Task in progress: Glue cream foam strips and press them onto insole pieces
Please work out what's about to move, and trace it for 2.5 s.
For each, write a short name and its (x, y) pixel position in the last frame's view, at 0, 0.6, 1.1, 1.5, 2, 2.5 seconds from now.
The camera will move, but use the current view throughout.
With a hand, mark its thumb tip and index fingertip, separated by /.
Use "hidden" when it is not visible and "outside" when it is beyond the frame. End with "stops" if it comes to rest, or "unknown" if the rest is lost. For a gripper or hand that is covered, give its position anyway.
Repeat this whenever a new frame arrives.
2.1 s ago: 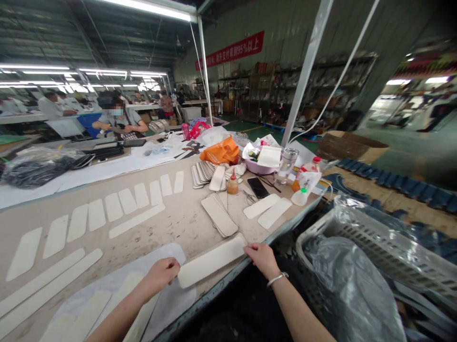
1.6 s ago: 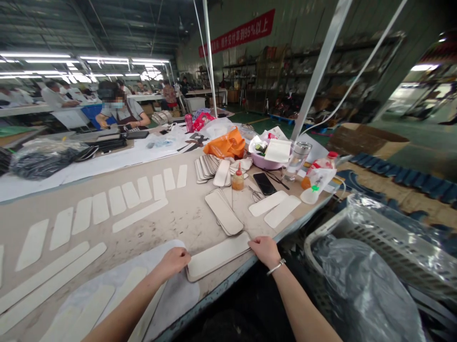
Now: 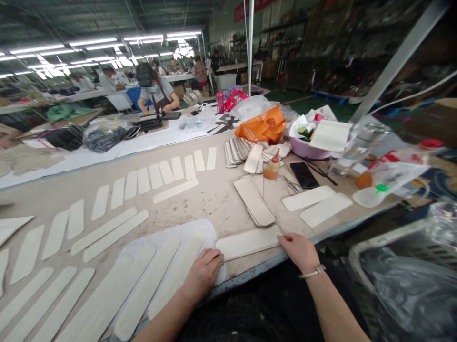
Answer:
left hand: (221, 263)/(227, 258) (218, 263)/(225, 257) (218, 264)/(225, 257) (219, 265)/(226, 258) (217, 266)/(224, 257) (263, 270)/(258, 242)
right hand: (280, 236)/(284, 245) (282, 236)/(285, 244) (283, 236)/(288, 244) (227, 275)/(227, 246) (261, 249)/(267, 230) unknown

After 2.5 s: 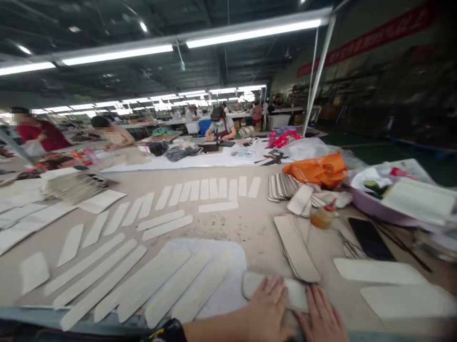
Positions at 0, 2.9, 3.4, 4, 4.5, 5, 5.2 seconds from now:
cream foam strip: (280, 291) (301, 191) stops
beige insole piece: (280, 294) (301, 193) stops
cream foam strip: (218, 206) (218, 206) (218, 206) (215, 204) (222, 224) (240, 300) (250, 302)
beige insole piece: (296, 247) (286, 233) (263, 297) (264, 294) (268, 293) (283, 302) (283, 302)
left hand: (292, 330)/(291, 292) (250, 298)/(254, 290) (203, 218)/(202, 213) (198, 208)/(196, 211) (204, 226)/(202, 229) (224, 282)/(217, 284) (222, 275)/(220, 283)

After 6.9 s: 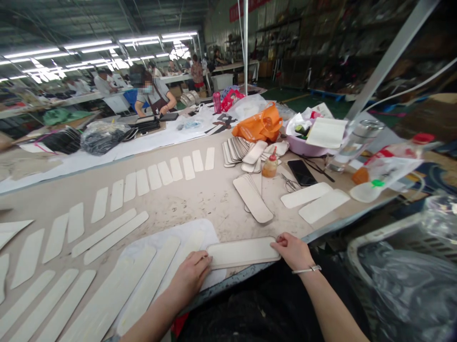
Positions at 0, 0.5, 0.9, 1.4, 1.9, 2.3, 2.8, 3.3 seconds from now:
left hand: (208, 265)/(212, 260) (207, 271)/(215, 269) (206, 271)/(214, 269) (206, 271)/(214, 268) (204, 257)/(206, 250) (208, 252)/(210, 252) stops
right hand: (273, 243)/(277, 244) (274, 243)/(277, 244) (274, 243)/(276, 243) (275, 242)/(276, 243) (274, 243)/(277, 243) (274, 243)/(277, 243) (275, 243)/(276, 240) (240, 263)/(243, 239)

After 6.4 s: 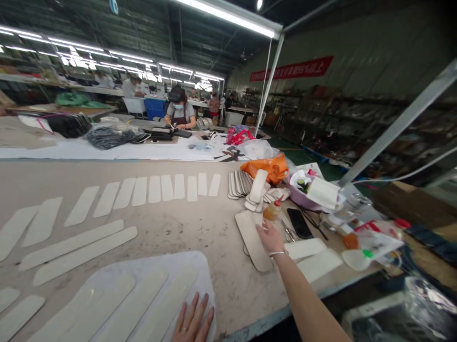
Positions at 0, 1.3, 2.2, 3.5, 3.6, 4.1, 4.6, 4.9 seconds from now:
cream foam strip: (167, 309) (156, 325) (205, 324) (227, 302) stops
beige insole piece: hidden (239, 306) (239, 323) stops
left hand: (208, 339)/(213, 310) outside outside/(147, 333) (190, 307)/(187, 303) (190, 308)/(187, 303) (191, 306)/(186, 304) (189, 306)/(186, 304) (189, 318)/(189, 309)

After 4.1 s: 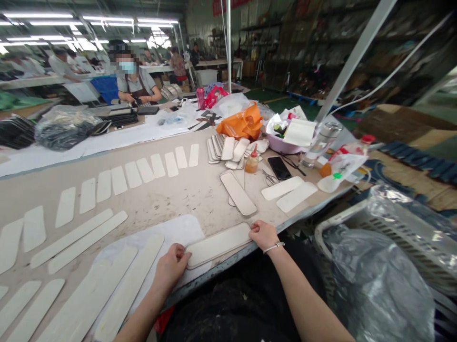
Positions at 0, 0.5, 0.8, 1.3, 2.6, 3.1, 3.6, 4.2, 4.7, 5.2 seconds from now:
cream foam strip: (218, 243) (219, 243) (218, 244) (216, 245) hidden (221, 236) (208, 219) (170, 173) (179, 178) (178, 190)
beige insole piece: (220, 251) (220, 251) (220, 251) (214, 254) hidden (222, 228) (206, 210) (159, 154) (167, 163) (162, 175)
left hand: (187, 252)/(184, 252) (186, 253)/(184, 252) (185, 260)/(186, 254) (188, 272)/(195, 262) unknown
right hand: (254, 233)/(252, 230) (253, 233)/(252, 230) (252, 233)/(251, 232) (230, 249)/(230, 232) unknown

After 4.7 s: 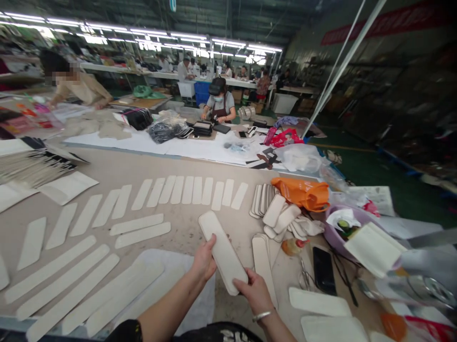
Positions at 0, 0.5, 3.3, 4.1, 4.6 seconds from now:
cream foam strip: (224, 253) (218, 266) hidden hidden hidden
beige insole piece: (224, 255) (218, 268) hidden hidden hidden
cream foam strip: (240, 196) (240, 196) (229, 240) (210, 283) (210, 284)
beige insole piece: (264, 266) (264, 266) (220, 267) (226, 265) (226, 265)
left hand: (217, 235)/(225, 237) (211, 230)/(211, 233) (213, 230)/(218, 232) (203, 279)/(196, 278) (194, 271)/(191, 269)
right hand: (234, 282)/(234, 274) (229, 286)/(228, 290) (235, 259)/(236, 253) (240, 283)/(234, 278) (235, 284)/(231, 286)

